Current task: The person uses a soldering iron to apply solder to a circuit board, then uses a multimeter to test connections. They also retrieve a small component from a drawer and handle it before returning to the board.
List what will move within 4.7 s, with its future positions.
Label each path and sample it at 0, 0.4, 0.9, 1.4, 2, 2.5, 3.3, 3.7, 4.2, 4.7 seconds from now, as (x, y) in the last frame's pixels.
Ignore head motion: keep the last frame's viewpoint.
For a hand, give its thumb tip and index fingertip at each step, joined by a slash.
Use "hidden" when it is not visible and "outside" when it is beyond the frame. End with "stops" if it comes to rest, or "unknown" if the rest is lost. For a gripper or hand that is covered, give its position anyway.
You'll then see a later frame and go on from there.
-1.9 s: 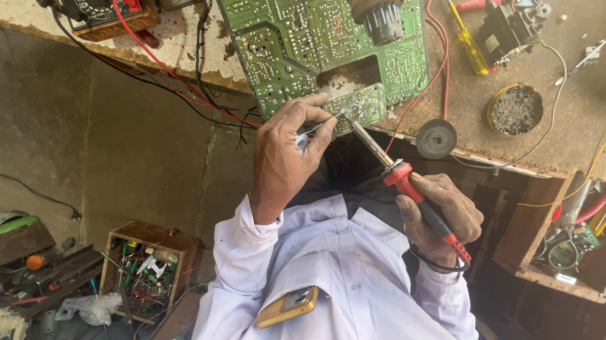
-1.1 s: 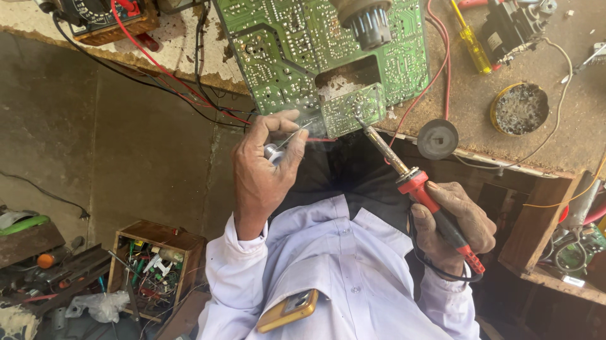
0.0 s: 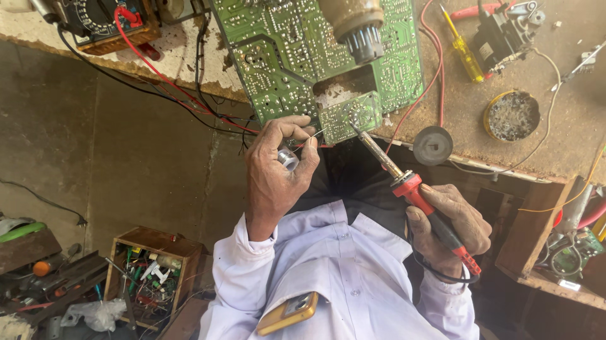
red and black soldering iron: (410, 188) (413, 180) (404, 167) (402, 168) (400, 168) (409, 169) (441, 177) (449, 186) (443, 203) (457, 210)
small white solder wire spool: (288, 159) (291, 150) (298, 141) (300, 141) (302, 139) (296, 140) (312, 143) (318, 155) (338, 171) hidden
small circuit board: (350, 117) (350, 118) (352, 116) (354, 117) (354, 116) (353, 117) (353, 124) (360, 130) (366, 150) (367, 159)
left hand: (314, 140)/(304, 137) (319, 127)/(306, 126) (326, 120)/(315, 117) (328, 119)/(316, 118) (330, 119)/(318, 118) (322, 116)/(312, 114) (346, 131)/(337, 105) (354, 144)/(347, 121) (365, 161)/(368, 140) (354, 176)/(359, 165)
right hand: (406, 204)/(425, 186) (407, 195)/(426, 178) (400, 183)/(421, 165) (397, 185)/(417, 166) (395, 187)/(416, 167) (403, 185)/(423, 166) (434, 195)/(458, 178) (443, 202)/(465, 187) (444, 217)/(459, 203) (459, 232)/(472, 211)

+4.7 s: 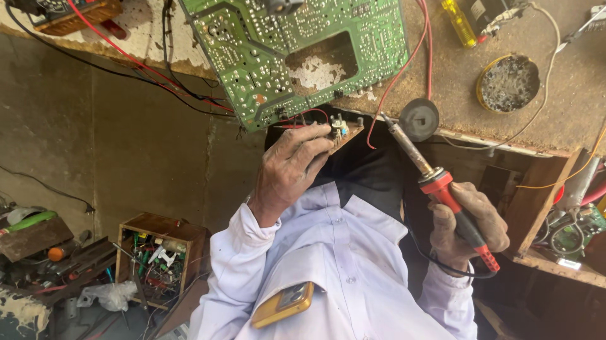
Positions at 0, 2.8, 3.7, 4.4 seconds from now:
small circuit board: (341, 134) (330, 123) (298, 121) (298, 121)
left hand: (330, 153)/(330, 141) (330, 150)/(329, 136) (291, 162)/(279, 154) (184, 27)/outside

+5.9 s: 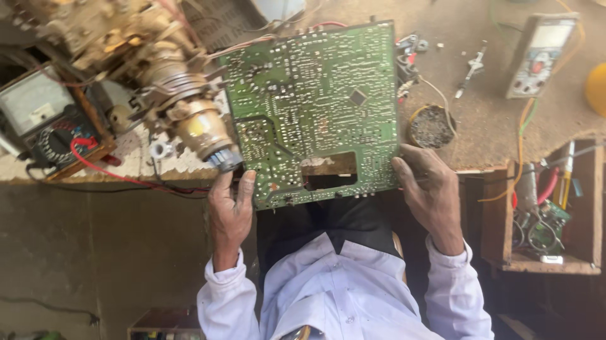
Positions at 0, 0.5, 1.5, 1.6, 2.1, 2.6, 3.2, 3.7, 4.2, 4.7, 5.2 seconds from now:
analog multimeter: (47, 121) (47, 121) (47, 121) (47, 121) (50, 122) (47, 116) (54, 115) (76, 138) stops
red test probe lead: (123, 178) (123, 178) (123, 178) (123, 178) (123, 178) (126, 186) (132, 180) (265, 300) (391, 281) (503, 247) (458, 197)
black test probe lead: (104, 188) (104, 188) (102, 206) (102, 204) (121, 201) (127, 192) (133, 192) (237, 253) (350, 245) (476, 235) (448, 200)
left hand: (253, 173)/(244, 155) (155, 197)/(120, 200) (51, 165)/(32, 156) (50, 164)/(32, 156) (80, 159)/(69, 146) (92, 145)/(82, 126) (85, 137)/(79, 126) (245, 281)/(231, 259) (378, 272)/(397, 223) (402, 272)/(403, 245) (345, 275)/(351, 267)
right hand: (396, 161)/(400, 147) (455, 184)/(445, 186) (377, 239)/(376, 234) (374, 242)/(372, 238) (395, 234)/(389, 231) (392, 224)/(387, 222) (405, 220)/(396, 217) (335, 274)/(336, 263) (387, 278)/(386, 261) (586, 188)/(597, 190) (554, 104)/(571, 91)

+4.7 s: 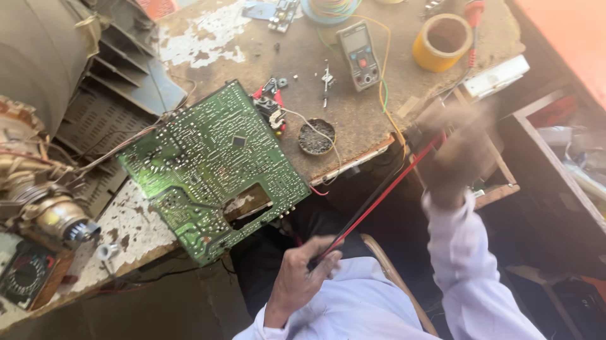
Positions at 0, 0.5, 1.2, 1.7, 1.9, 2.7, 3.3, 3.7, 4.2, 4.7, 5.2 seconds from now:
grey digital multimeter: (359, 57) (359, 57) (361, 52) (338, 86) (337, 93) (337, 96) (329, 89) stops
red test probe lead: (383, 195) (352, 176) (347, 188) (326, 196) (319, 196) (325, 201) (321, 211) (345, 227) (301, 224) (340, 281) (401, 167)
black test probe lead: (371, 196) (354, 180) (360, 167) (334, 169) (332, 171) (327, 193) (325, 206) (334, 204) (251, 259) (296, 283) (176, 277)
left hand: (338, 257)/(334, 233) (312, 286)/(318, 277) (313, 281)/(319, 271) (301, 284)/(306, 274) (301, 284)/(306, 273) (302, 293)/(306, 278) (304, 281)/(297, 272) (241, 284)/(239, 280) (248, 317)/(266, 290) (286, 281)/(275, 263) (187, 264)/(182, 248)
right hand: (406, 123)/(411, 122) (377, 76)/(380, 63) (376, 81)/(374, 77) (345, 119)/(343, 111) (347, 130)/(343, 117) (356, 125)/(353, 123) (312, 301)/(290, 270) (347, 278)/(343, 260) (294, 281)/(276, 255) (296, 271)/(276, 253) (344, 163)/(343, 152)

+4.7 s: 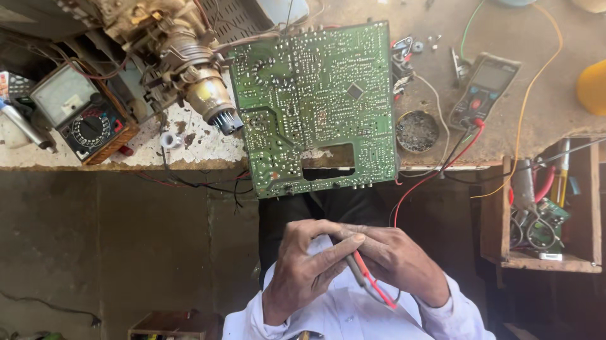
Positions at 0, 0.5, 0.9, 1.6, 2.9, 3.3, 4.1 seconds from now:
red test probe lead: (371, 277) (497, 204) (393, 170) (372, 164) (368, 121) (389, 119) (389, 119)
black test probe lead: (355, 269) (245, 209) (277, 164) (289, 138) (281, 160) (370, 239) (394, 241)
left hand: (344, 262)/(350, 243) (261, 202)/(258, 184) (301, 142)/(290, 126) (313, 124)/(304, 106) (308, 138)/(301, 126) (392, 232)/(405, 222) (407, 242)/(420, 235)
right hand: (353, 255)/(343, 230) (467, 179)/(468, 166) (364, 141)/(368, 127) (342, 129)/(343, 109) (407, 94)/(425, 45) outside unknown

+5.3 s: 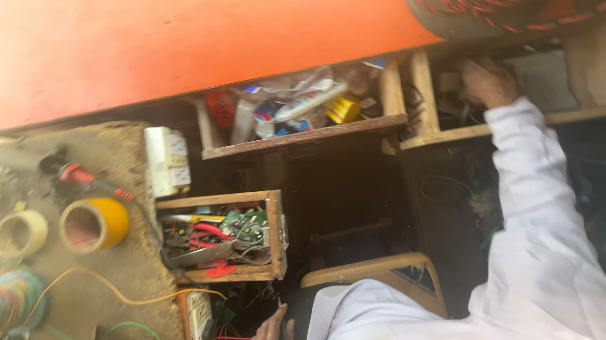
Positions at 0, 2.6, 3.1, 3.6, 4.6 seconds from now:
black test probe lead: (282, 326) hidden hidden hidden outside
light wooden drawer with cables: (502, 99) (500, 107) (505, 96) (546, 78) hidden
right hand: (448, 85)/(444, 54) (515, 68)/(513, 73) (605, 54)/(589, 43) outside (416, 150)/(491, 140)

